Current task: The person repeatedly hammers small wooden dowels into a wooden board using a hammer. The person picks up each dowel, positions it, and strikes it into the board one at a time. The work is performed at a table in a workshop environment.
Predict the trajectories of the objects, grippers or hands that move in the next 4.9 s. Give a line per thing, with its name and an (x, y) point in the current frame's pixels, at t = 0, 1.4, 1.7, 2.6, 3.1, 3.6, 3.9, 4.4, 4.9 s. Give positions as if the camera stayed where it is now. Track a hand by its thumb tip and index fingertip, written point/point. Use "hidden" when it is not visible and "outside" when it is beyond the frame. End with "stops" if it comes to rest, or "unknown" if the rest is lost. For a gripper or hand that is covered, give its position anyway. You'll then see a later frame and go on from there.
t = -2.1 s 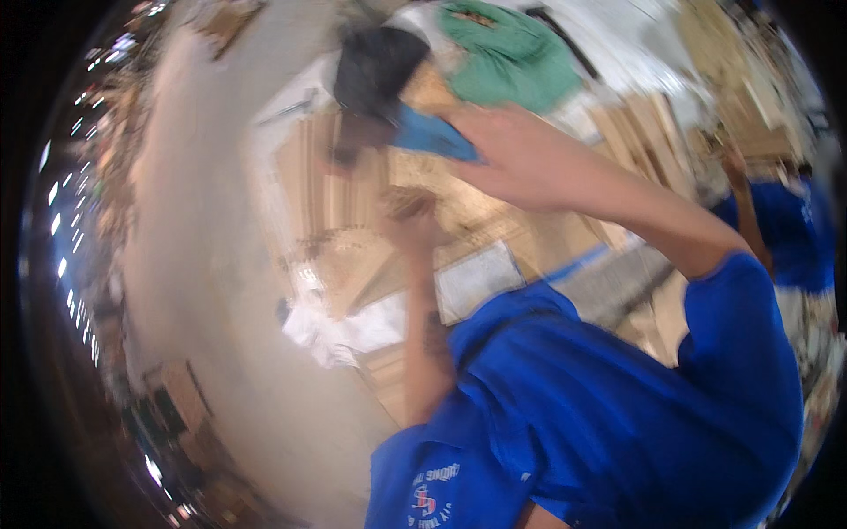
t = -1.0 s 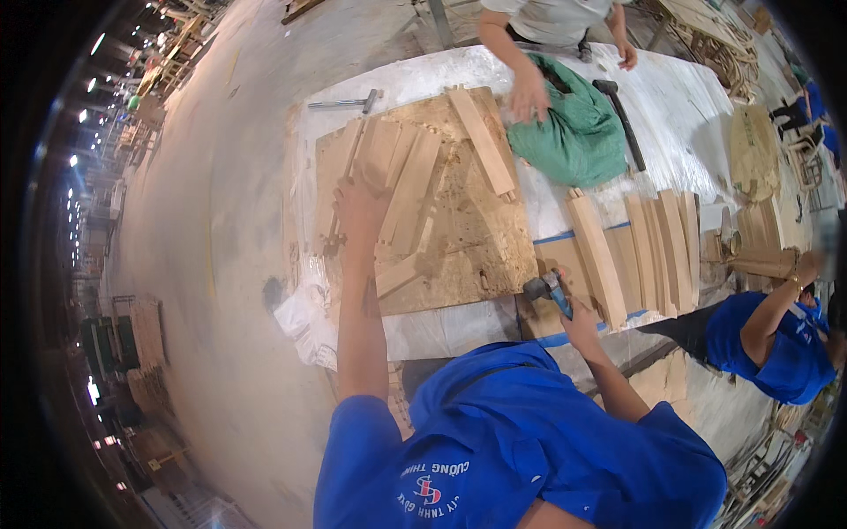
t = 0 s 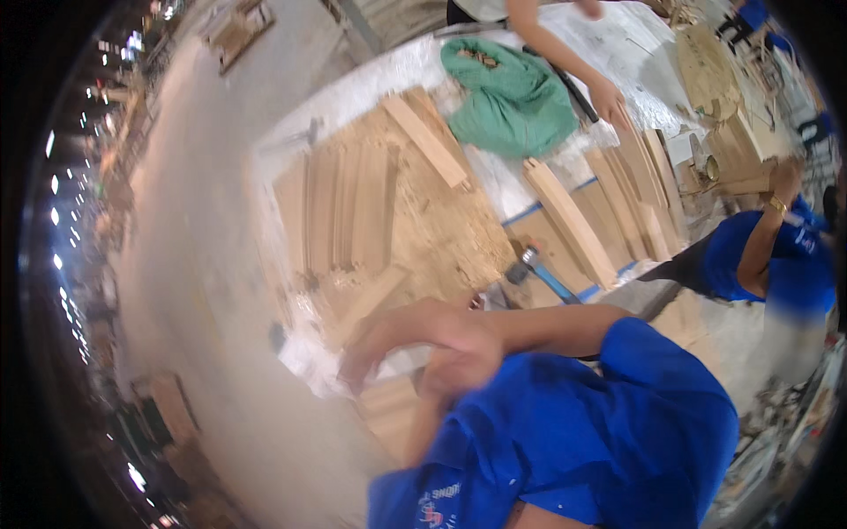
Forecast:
left hand: (484, 312)/(481, 297) (434, 288)/(431, 282) (384, 292)/(373, 284) (391, 298)/(371, 285) (393, 299)/(371, 289) (391, 300)/(372, 287) (396, 300)/(372, 287) (397, 299)/(372, 285) (376, 295)/(357, 280)
right hand: (416, 388)/(363, 365) (497, 267)/(501, 265) (497, 267)/(502, 268) (488, 261)/(496, 258) (488, 261)/(498, 259) (488, 260)/(499, 260) (487, 259)/(495, 257) (485, 256)/(492, 253) (492, 266)/(498, 265)

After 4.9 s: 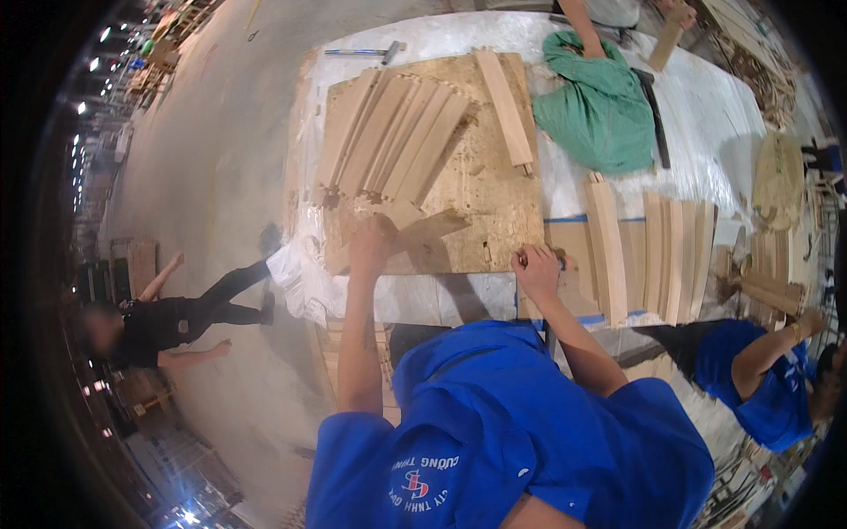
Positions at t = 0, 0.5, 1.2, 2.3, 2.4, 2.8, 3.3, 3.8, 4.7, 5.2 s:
blue-handled mallet: (556, 284) (556, 284) (556, 284) (556, 284) (556, 284) (556, 284) (548, 297) (543, 290) (493, 179) (477, 169)
curved wooden slat with dowel holes: (386, 238) (420, 226) (394, 226) (446, 244) (432, 242) (398, 269) (382, 235) (365, 228) (400, 197) (411, 205)
left hand: (393, 236)/(380, 214) (424, 226)/(400, 207) (331, 196)/(339, 189) (424, 234)/(434, 233) (410, 246)/(410, 241) (428, 255)/(404, 232) (380, 198)/(373, 198) (335, 194)/(345, 191) (415, 188)/(407, 181) (423, 197)/(418, 192)
right hand: (516, 255)/(522, 256) (513, 258)/(522, 254) (514, 257)/(519, 256) (424, 252)/(424, 232) (418, 258)/(412, 233) (389, 277)/(381, 249) (537, 285)/(555, 258) (537, 305)/(553, 284) (485, 198)/(488, 193) (458, 186)/(479, 173)

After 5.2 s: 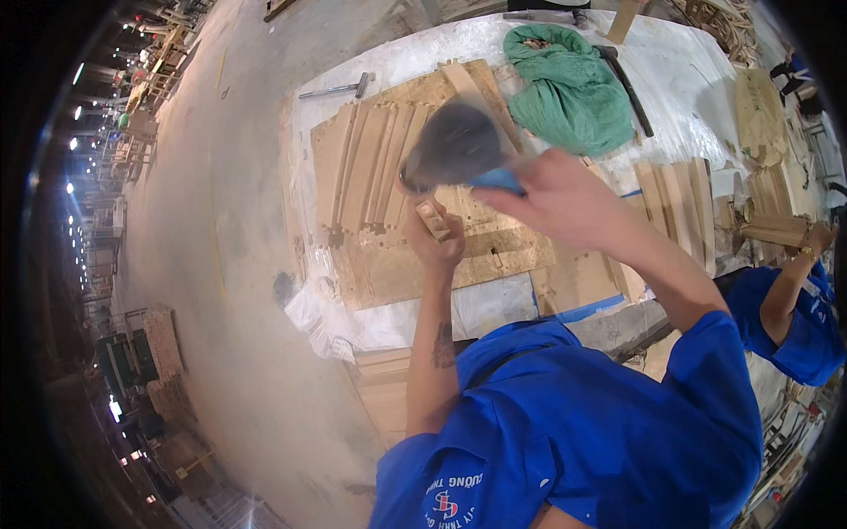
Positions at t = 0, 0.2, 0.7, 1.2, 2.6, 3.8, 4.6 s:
blue-handled mallet: (492, 177) (497, 167) (497, 178) (521, 214) (519, 226) (521, 190) (493, 231)
curved wooden slat with dowel holes: (433, 220) (431, 220) (444, 239) (449, 232) (456, 243) (466, 230) (463, 253)
left hand: (441, 211)/(436, 207) (445, 216)/(438, 211) (456, 222)/(449, 218) (466, 216)/(450, 203) (466, 223)/(454, 213) (476, 228)/(464, 215) (482, 236)/(474, 217)
right hand: (478, 194)/(492, 180) (481, 200)/(490, 182) (502, 208)/(506, 187) (505, 239)/(515, 215) (507, 249)/(515, 231) (507, 211)/(511, 188) (493, 249)/(496, 225)

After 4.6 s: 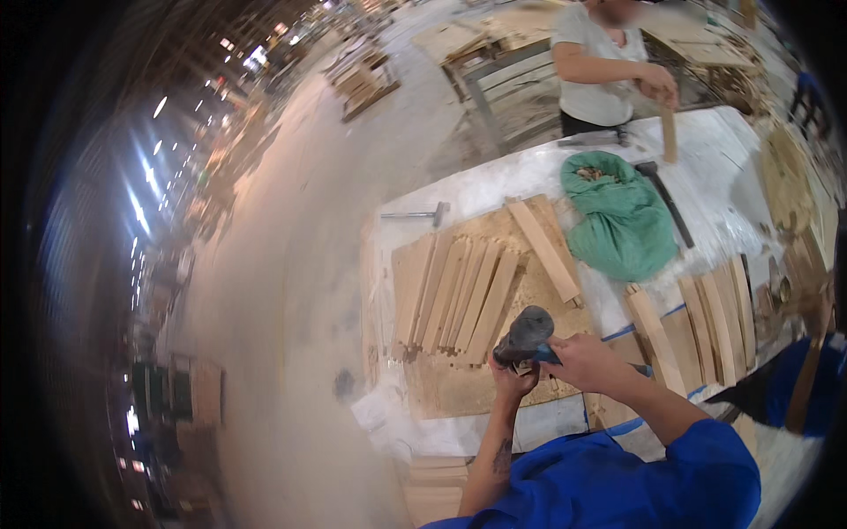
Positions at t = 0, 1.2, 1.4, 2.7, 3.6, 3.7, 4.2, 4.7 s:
blue-handled mallet: (545, 352) (529, 360) (535, 356) (536, 328) (626, 379) stops
curved wooden slat with dowel holes: (520, 369) (507, 377) (513, 373) (500, 369) (464, 378) (471, 381) (606, 375) (555, 318)
left hand: (538, 354)/(532, 338) (523, 365)/(515, 347) (526, 360)/(518, 343) (508, 354)/(501, 347) (452, 384)/(462, 380) (462, 388)/(474, 385) (512, 378)/(506, 368) (491, 323)/(492, 317)
right hand: (546, 366)/(550, 345) (528, 380)/(529, 353) (529, 372)/(532, 349) (540, 344)/(531, 324) (610, 392)/(623, 365) (578, 404)/(591, 357) (573, 377)/(576, 360) (539, 323)/(542, 313)

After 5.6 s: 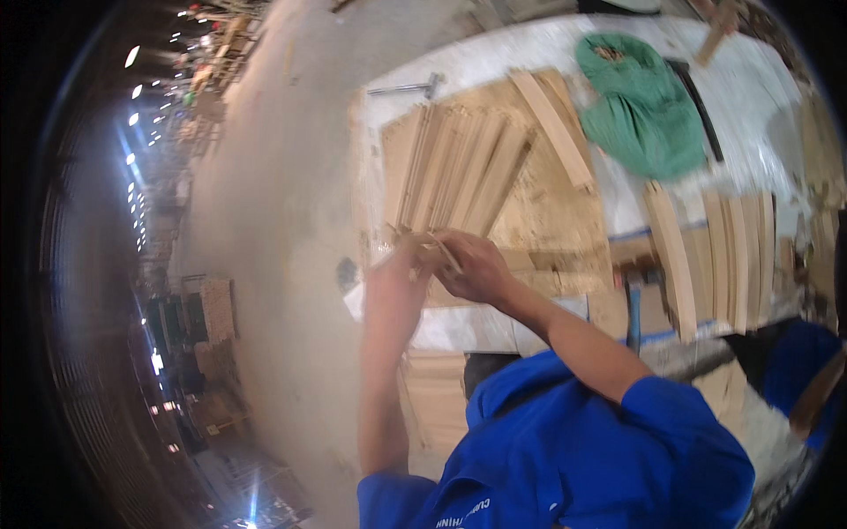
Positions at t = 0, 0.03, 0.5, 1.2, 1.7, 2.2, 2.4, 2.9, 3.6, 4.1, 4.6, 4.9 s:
curved wooden slat with dowel holes: (446, 257) (448, 256) (454, 264) (464, 251) (459, 243) (462, 252) (468, 251) (446, 263) (456, 256) (454, 250) (469, 252) (483, 278)
left hand: (435, 261)/(431, 250) (434, 258)/(428, 247) (413, 264)/(406, 253) (423, 246)/(415, 240) (395, 234)/(396, 224) (427, 235)/(420, 222) (427, 248)/(426, 239) (423, 263)/(421, 256) (417, 259)/(426, 245) (416, 254)/(427, 234) (427, 254)/(422, 241) (439, 289)/(432, 276)
right hand: (436, 264)/(436, 244) (435, 262)/(436, 242) (414, 265)/(412, 255) (419, 251)/(423, 229) (429, 243)/(434, 222) (432, 246)/(439, 229) (435, 251)/(439, 232) (425, 264)/(430, 247) (429, 258)/(432, 234) (428, 255)/(427, 227) (427, 271)/(426, 241) (454, 294)/(452, 270)

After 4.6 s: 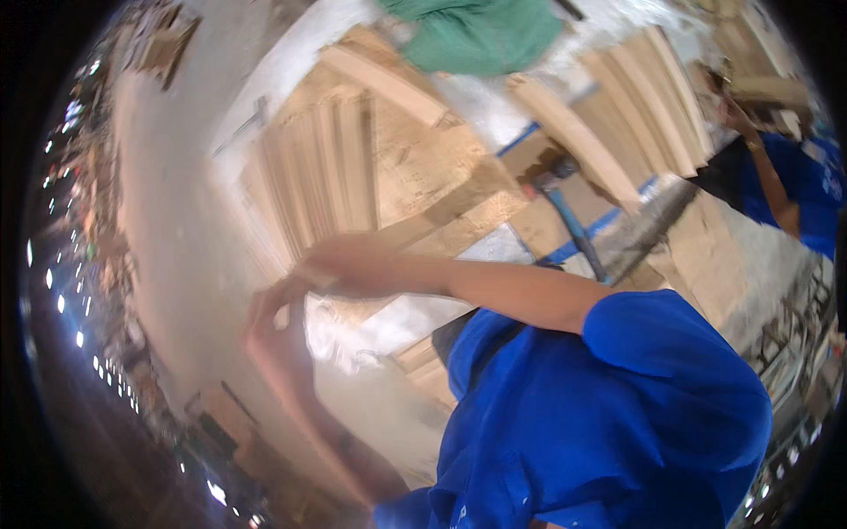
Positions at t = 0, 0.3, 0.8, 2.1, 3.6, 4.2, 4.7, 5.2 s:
curved wooden slat with dowel holes: (347, 262) (371, 278) (354, 279) (380, 264) (383, 257) (378, 260) (381, 251) (383, 252)
left hand: (301, 292)/(292, 282) (326, 317)/(315, 309) (337, 305)/(305, 279) (365, 253)/(351, 258) (393, 239)/(378, 239) (392, 236)/(378, 235) (405, 240)/(387, 234) (403, 242)/(386, 232)
right hand: (320, 301)/(303, 275) (354, 307)/(339, 288) (350, 295)/(330, 278) (477, 240)/(478, 233) (402, 225)/(399, 223) (395, 200)/(376, 198) (378, 252)/(360, 241) (384, 261)/(362, 251)

